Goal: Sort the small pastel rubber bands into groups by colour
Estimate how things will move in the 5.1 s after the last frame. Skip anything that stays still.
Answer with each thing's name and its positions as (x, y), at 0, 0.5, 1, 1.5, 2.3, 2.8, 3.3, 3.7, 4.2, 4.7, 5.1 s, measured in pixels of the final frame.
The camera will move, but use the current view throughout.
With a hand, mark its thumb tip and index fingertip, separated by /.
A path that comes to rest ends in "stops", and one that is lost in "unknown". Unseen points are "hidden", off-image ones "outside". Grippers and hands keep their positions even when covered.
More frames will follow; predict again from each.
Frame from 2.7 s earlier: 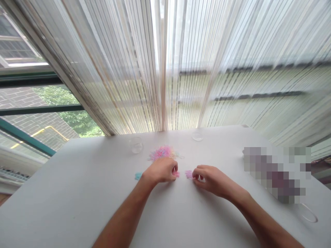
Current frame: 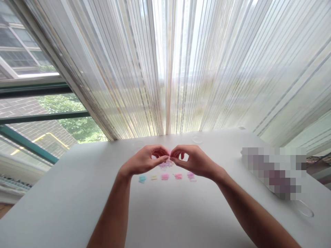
teal rubber band: hidden hidden hidden hidden (172, 161) (161, 163) (139, 176) (140, 181) stops
left hand: (170, 158)/(170, 159) (168, 165)/(169, 164) (174, 195)/(178, 192) (176, 163)/(175, 162) (172, 161)/(170, 164) (161, 164)/(160, 166) (137, 177)/(136, 179) (137, 183)/(138, 184) (137, 184)/(137, 184) (141, 186)/(142, 174) (140, 184)/(142, 177)
right hand: (172, 160)/(171, 161) (175, 161)/(173, 163) (184, 160)/(180, 162) (178, 159)/(176, 161) (176, 161)/(175, 163) (176, 163)/(174, 165) (175, 164)/(174, 166) (174, 163)/(173, 166) (175, 163)/(174, 165) (175, 162)/(173, 165) (177, 169)/(176, 171)

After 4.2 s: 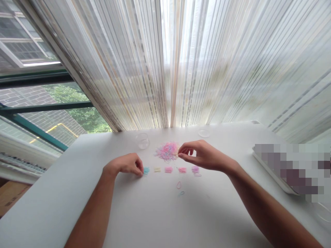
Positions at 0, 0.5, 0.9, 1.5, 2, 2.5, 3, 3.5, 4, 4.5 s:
teal rubber band: (181, 194) (181, 194) (181, 194) hidden hidden (172, 170) (172, 167) (172, 165) (171, 165) (144, 166)
left hand: (141, 176)/(141, 176) (145, 178)/(146, 166) (144, 176)/(146, 168) (145, 173)/(145, 167) (156, 178)/(156, 174) (171, 173)/(170, 176) (170, 168)/(171, 171) (171, 166)/(172, 165) (167, 167)/(167, 170) (142, 167)/(141, 168)
right hand: (181, 157)/(178, 159) (181, 156)/(178, 159) (182, 163)/(181, 165) (188, 192)/(186, 196) (185, 186)/(184, 188) (177, 173)/(176, 174) (175, 171)/(177, 172) (179, 166)/(178, 169) (178, 166)/(177, 169) (178, 168)/(178, 172)

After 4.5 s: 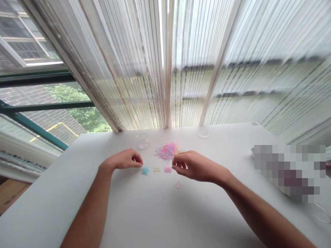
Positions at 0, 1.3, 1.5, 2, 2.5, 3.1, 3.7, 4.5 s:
pink rubber band: (178, 185) hidden hidden (180, 161) (176, 161) (178, 159) (180, 161) (180, 164)
left hand: (141, 166)/(140, 168) (149, 166)/(144, 168) (153, 166)/(151, 169) (172, 164)/(172, 166) (175, 162)/(175, 165) (176, 159)/(176, 161) (176, 163)/(179, 164) (175, 165)/(176, 168)
right hand: (176, 168)/(177, 172) (183, 184)/(181, 187) (185, 187)/(185, 191) (184, 164)/(183, 166) (179, 164)/(178, 165) (181, 161)/(180, 164) (185, 163)/(182, 168) (186, 166)/(188, 170)

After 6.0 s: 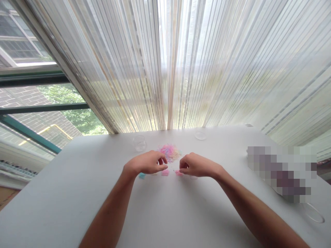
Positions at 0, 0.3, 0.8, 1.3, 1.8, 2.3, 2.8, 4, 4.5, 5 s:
left hand: (166, 168)/(165, 167) (165, 167)/(165, 166) (165, 166)/(163, 165) (164, 167)/(164, 165) (165, 156)/(167, 154) (165, 154)/(168, 154) (165, 149)/(167, 150) (168, 152)/(168, 154) (165, 150)/(165, 151) (163, 148)/(164, 150)
right hand: (183, 172)/(185, 176) (185, 171)/(185, 175) (184, 172)/(187, 176) (180, 173)/(188, 179) (187, 163)/(188, 169) (187, 158)/(185, 163) (185, 160)/(183, 164) stops

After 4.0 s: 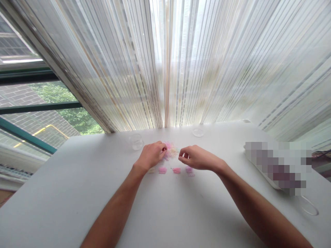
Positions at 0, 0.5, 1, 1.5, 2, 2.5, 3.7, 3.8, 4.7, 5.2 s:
small bunch of pastel rubber bands: hidden (163, 148) (161, 146) (164, 152) (170, 195) (171, 196) (171, 197) (171, 197) (170, 200) (170, 200)
left hand: (165, 151)/(165, 152) (162, 148)/(162, 150) (160, 147)/(161, 148) (164, 152)/(163, 155) (169, 193)/(170, 196) (165, 196)/(170, 193) (167, 201)/(167, 194) (168, 200)/(169, 193) (165, 194)/(167, 194) (163, 191)/(164, 193)
right hand: (181, 159)/(180, 162) (181, 159)/(180, 163) (180, 160)/(180, 162) (181, 159)/(181, 162) (181, 171)/(182, 174) (179, 187)/(172, 188) (177, 196)/(174, 199) (176, 196)/(174, 199) (173, 197)/(171, 194) (174, 196)/(172, 193)

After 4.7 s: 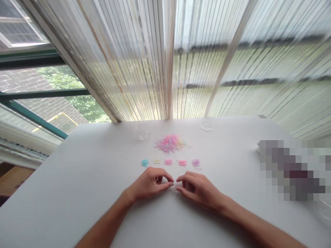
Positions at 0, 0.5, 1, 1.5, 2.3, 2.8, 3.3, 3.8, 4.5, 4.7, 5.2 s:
teal rubber band: (173, 184) (172, 182) (172, 183) (142, 163) (144, 166) (144, 166) (144, 166) hidden hidden hidden hidden
left hand: (171, 184)/(173, 185) (169, 182)/(169, 183) (168, 183)/(170, 184) (142, 162)/(139, 163) (143, 167)/(141, 166) (144, 167)/(142, 167) (143, 166)/(140, 166) (175, 179)/(178, 175) (173, 179)/(177, 180) stops
right hand: (179, 188)/(177, 185) (179, 187)/(177, 184) (181, 187)/(178, 188) (181, 186)/(180, 189) (181, 187)/(180, 190) (182, 187)/(180, 190) (182, 187)/(180, 190) (181, 180)/(182, 184) (184, 181)/(183, 183) (184, 180)/(184, 182) (183, 178)/(184, 181)

